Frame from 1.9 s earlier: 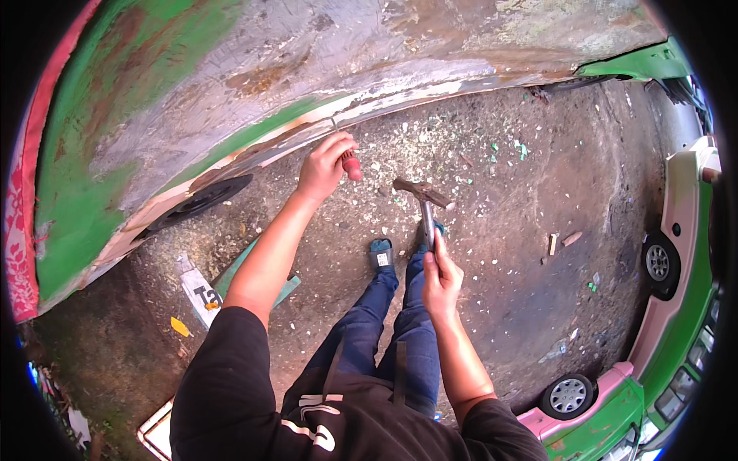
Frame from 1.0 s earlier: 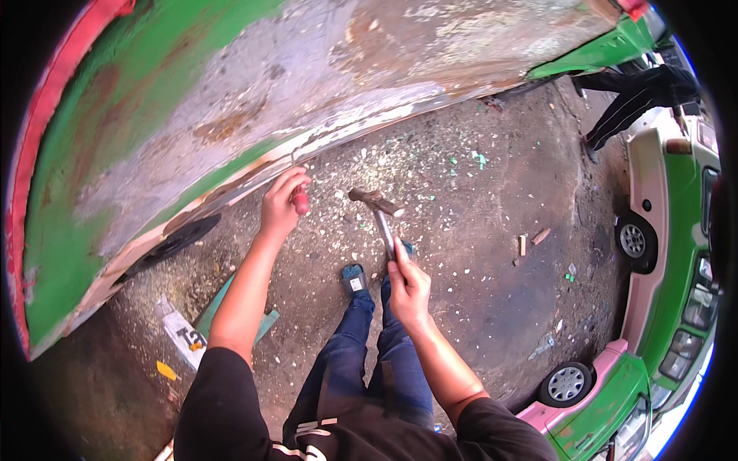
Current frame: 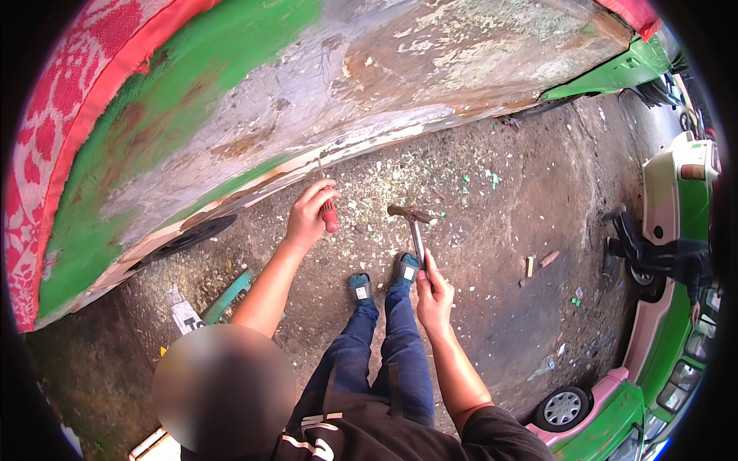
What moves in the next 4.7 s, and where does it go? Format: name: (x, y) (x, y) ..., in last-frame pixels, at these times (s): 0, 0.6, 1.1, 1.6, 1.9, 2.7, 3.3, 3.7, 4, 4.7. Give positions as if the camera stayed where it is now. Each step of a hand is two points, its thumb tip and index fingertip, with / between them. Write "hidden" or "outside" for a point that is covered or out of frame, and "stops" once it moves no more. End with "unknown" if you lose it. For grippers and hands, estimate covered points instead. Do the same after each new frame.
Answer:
red-handled screwdriver: (327, 207) (341, 199) (352, 188) (353, 181) (355, 171) (363, 166) (357, 176) (359, 219) (344, 235) (277, 233)
metal hammer: (416, 236) (425, 231) (424, 228) (425, 217) (396, 223) (446, 211) (438, 204) (471, 216) (472, 220) (424, 164)
left hand: (326, 206)/(336, 194) (340, 198)/(349, 187) (352, 187)/(360, 176) (351, 179)/(359, 168) (359, 172)/(363, 159) (359, 165)/(364, 154) (351, 176)/(359, 165) (355, 219)/(363, 206) (344, 235)/(349, 221) (285, 224)/(282, 212)
right hand: (418, 273)/(425, 253) (426, 268)/(432, 247) (426, 267)/(432, 245) (428, 256)/(433, 234) (413, 255)/(408, 228) (435, 244)/(438, 216) (452, 243)/(451, 215) (480, 245)/(482, 231) (485, 251)/(486, 244) (451, 199)/(450, 190)

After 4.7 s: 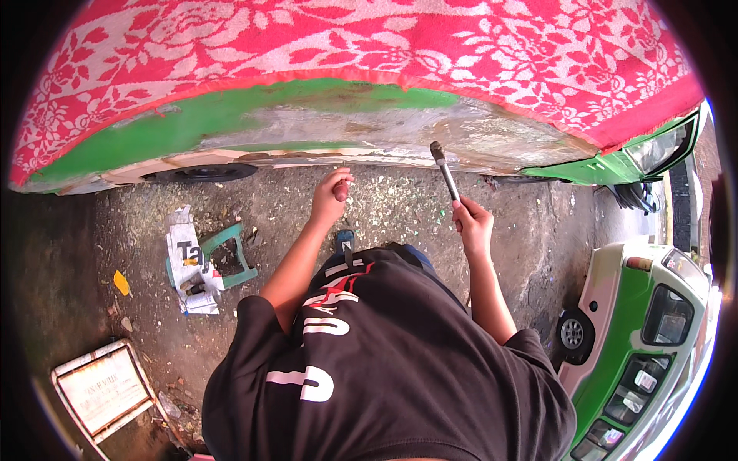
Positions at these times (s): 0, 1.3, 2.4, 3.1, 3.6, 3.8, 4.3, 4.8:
red-handled screwdriver: (341, 188) (247, 283) (208, 267) (198, 267) stops
metal hammer: (449, 181) (320, 191) (192, 238) (190, 240) stops
left hand: (345, 185)/(350, 177) (250, 274)/(244, 272) (206, 270)/(203, 265) (190, 292)/(184, 289) (202, 311)/(197, 315) (203, 304)/(197, 312) (201, 292)/(195, 308) (203, 295)/(194, 309)
right hand: (455, 202)/(454, 199) (339, 203)/(334, 193) (209, 241)/(202, 235) (213, 248)/(202, 240) (203, 261)/(196, 255) (199, 257)/(194, 249) (199, 255)/(189, 246) (204, 256)/(196, 247)

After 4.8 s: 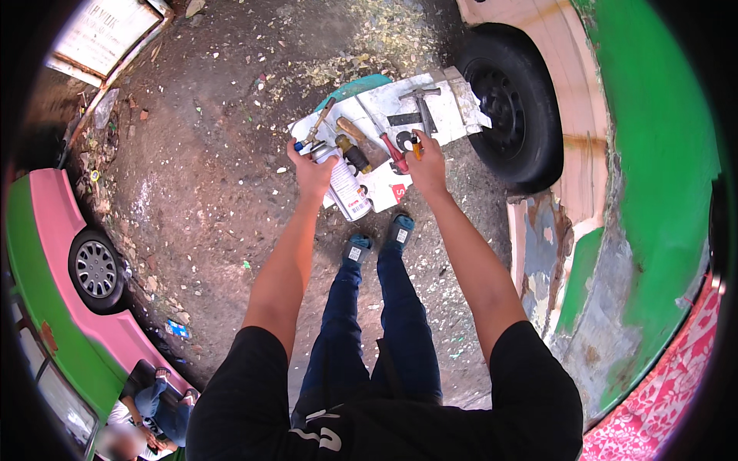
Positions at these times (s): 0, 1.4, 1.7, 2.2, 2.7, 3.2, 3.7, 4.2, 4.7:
gas canister blowtorch: (336, 174) (447, 333) (506, 370) (536, 413) (539, 425) (532, 413) (535, 410) (535, 405) (531, 405)
yellow lighter: (416, 148) (570, 331) (567, 378) (579, 403) (574, 412) (552, 408) (557, 397) (549, 392) (545, 393)
left hand: (334, 157)/(294, 140) (440, 278)/(449, 201) (490, 310)/(511, 241) (511, 372)/(553, 319) (519, 391)/(545, 354) (504, 386)/(539, 349) (505, 383)/(534, 353) (505, 375)/(534, 349) (502, 375)/(532, 352)
right hand: (409, 154)/(415, 132) (560, 317)/(572, 289) (565, 359)/(573, 342) (578, 382)/(572, 379) (570, 394)/(567, 390) (552, 388)/(552, 380) (547, 386)/(534, 377) (536, 383)/(530, 368) (531, 382)/(525, 373)

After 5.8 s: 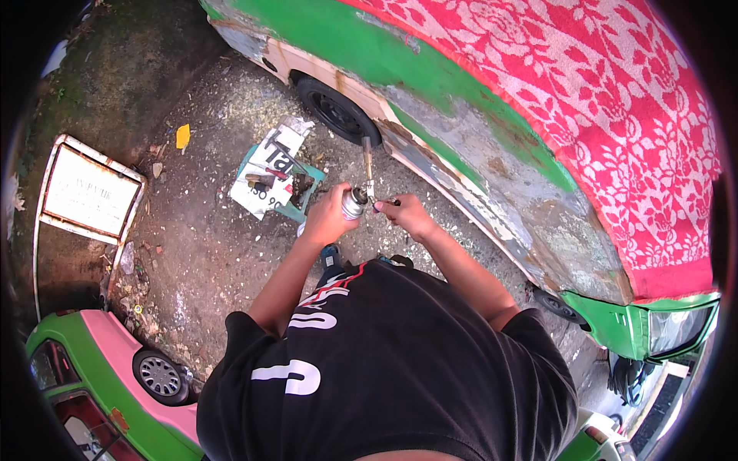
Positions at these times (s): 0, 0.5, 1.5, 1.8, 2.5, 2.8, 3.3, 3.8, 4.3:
gas canister blowtorch: (352, 204) (353, 198) (354, 200) (353, 200) (313, 226) (296, 227) (277, 220) (283, 212) (300, 200)
yellow lighter: (394, 205) (392, 206) (391, 203) (388, 203) (375, 187) (359, 186) (333, 176) (340, 192) (336, 202)
left hand: (357, 217)/(346, 183) (356, 214)/(348, 180) (354, 215)/(350, 182) (354, 216)/(348, 183) (321, 241)/(320, 207) (300, 243)/(306, 209) (278, 238)/(286, 204) (283, 229)/(289, 197) (303, 216)/(296, 183)
right hand: (375, 201)/(377, 210) (374, 197)/(373, 210) (370, 209)/(387, 213) (368, 211)/(387, 212) (371, 170)/(369, 169) (357, 164)/(354, 184) (339, 162)/(328, 181) (339, 174)/(334, 189) (315, 204)/(331, 211)

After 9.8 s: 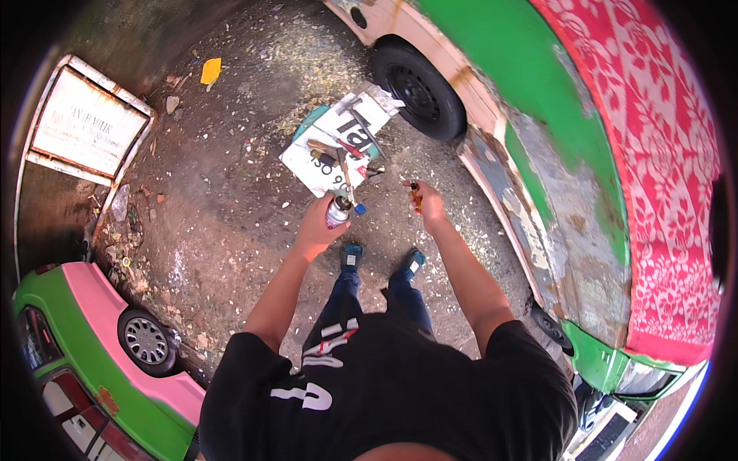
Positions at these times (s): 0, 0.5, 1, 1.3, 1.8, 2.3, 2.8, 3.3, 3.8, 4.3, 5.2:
gas canister blowtorch: (338, 212) (312, 196) (309, 194) (308, 195) (306, 197) (320, 203) (361, 205) (473, 233) (507, 243) (508, 238) (508, 231)
yellow lighter: (416, 196) (365, 146) (351, 139) stops
wooden-handled scraper: (330, 151) (330, 151) (330, 151) (327, 150) (326, 135) (391, 148) (464, 197) (529, 281) (547, 286) (537, 282) (523, 291)
left hand: (347, 226)/(332, 197) (323, 205)/(308, 186) (319, 202)/(305, 183) (318, 202)/(305, 184) (315, 204)/(302, 186) (331, 212)/(318, 191) (368, 217)/(361, 193) (472, 245)/(481, 226) (507, 255)/(514, 239) (507, 251)/(515, 233) (504, 240)/(515, 224)
right hand: (416, 189)/(404, 184) (366, 153)/(368, 142) (353, 143)/(354, 137) (329, 149)/(332, 143) (330, 142)/(332, 135) (394, 149)/(404, 141) (475, 204)/(480, 204) (519, 288)/(523, 282) (537, 290)/(538, 283) (526, 286)/(528, 281) (512, 284)/(515, 288)

